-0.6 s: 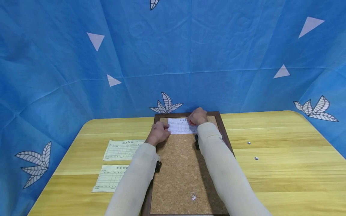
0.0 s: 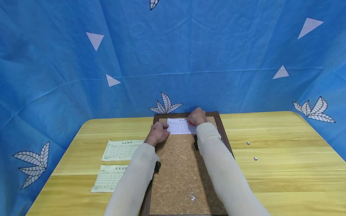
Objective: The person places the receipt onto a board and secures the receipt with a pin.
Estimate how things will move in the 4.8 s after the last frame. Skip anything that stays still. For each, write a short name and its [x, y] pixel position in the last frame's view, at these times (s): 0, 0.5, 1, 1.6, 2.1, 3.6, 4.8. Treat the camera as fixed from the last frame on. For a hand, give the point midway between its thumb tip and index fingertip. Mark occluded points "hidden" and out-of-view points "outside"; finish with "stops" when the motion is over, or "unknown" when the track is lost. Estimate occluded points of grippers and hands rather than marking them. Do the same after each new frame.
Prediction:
left hand: [170, 129] [170, 129] [170, 129] [170, 128] [170, 128] [151, 135] [138, 140]
right hand: [189, 121] [189, 121] [189, 121] [190, 123] [191, 123] [207, 133] [225, 146]

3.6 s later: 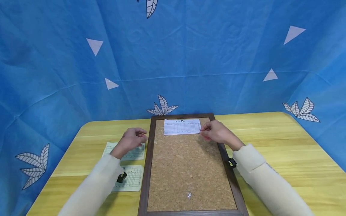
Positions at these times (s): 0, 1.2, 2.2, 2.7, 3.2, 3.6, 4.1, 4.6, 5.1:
pale green receipt: [125, 152] [125, 152] [125, 152] [125, 152] [124, 151] [124, 151] [124, 145] [125, 139] [130, 137]
left hand: [149, 135] [136, 140] [117, 144] [111, 146] [108, 150] [109, 149] [108, 144] [108, 137] [113, 136]
right hand: [202, 133] [219, 145] [223, 150] stops

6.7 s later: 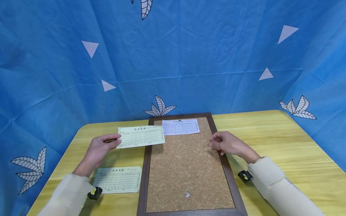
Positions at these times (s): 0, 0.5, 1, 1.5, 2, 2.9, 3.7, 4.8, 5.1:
pale green receipt: [141, 136] [145, 136] [150, 137] [156, 137] [163, 136] [172, 136] [179, 137] [180, 140] [181, 142]
left hand: [123, 137] [127, 137] [133, 137] [138, 137] [144, 136] [153, 135] [161, 137] [163, 140] [164, 142]
right hand: [210, 143] [203, 137] [194, 138] [191, 136] [188, 137] [192, 136] [199, 137] stops

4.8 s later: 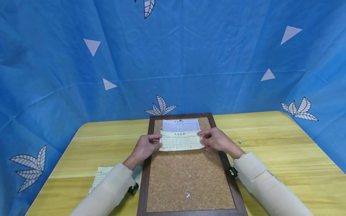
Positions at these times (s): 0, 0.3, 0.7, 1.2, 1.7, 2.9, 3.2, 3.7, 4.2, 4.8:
left hand: [164, 140] [164, 141] [165, 143] [166, 144] [166, 144] [165, 144] [165, 144] [162, 148] [161, 147] [166, 147]
right hand: [200, 137] [201, 138] [201, 140] [201, 141] [202, 142] [202, 143] [202, 143] [202, 143] [202, 143] [212, 138]

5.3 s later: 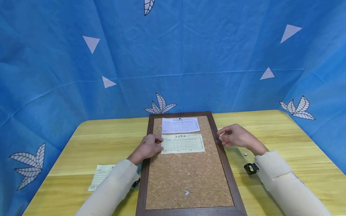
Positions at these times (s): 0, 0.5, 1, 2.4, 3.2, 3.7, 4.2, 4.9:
silver thumbtack: hidden hidden hidden [239, 140] [239, 140] [237, 140] [234, 138] [228, 137]
right hand: [219, 136] [225, 135] [232, 135] [239, 137] [239, 141] [238, 140] [235, 138] [228, 136]

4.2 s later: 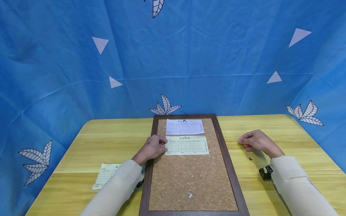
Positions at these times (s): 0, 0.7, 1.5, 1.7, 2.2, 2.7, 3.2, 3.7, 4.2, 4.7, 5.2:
silver thumbtack: [238, 142] [232, 140] [224, 135] [220, 135] [216, 133] [212, 131] [208, 131] [203, 131] [199, 132] [194, 131] [191, 130]
right hand: [239, 141] [233, 139] [224, 136] [221, 135] [216, 135] [213, 134] [208, 132] [204, 131] [200, 131] [196, 131] [194, 131]

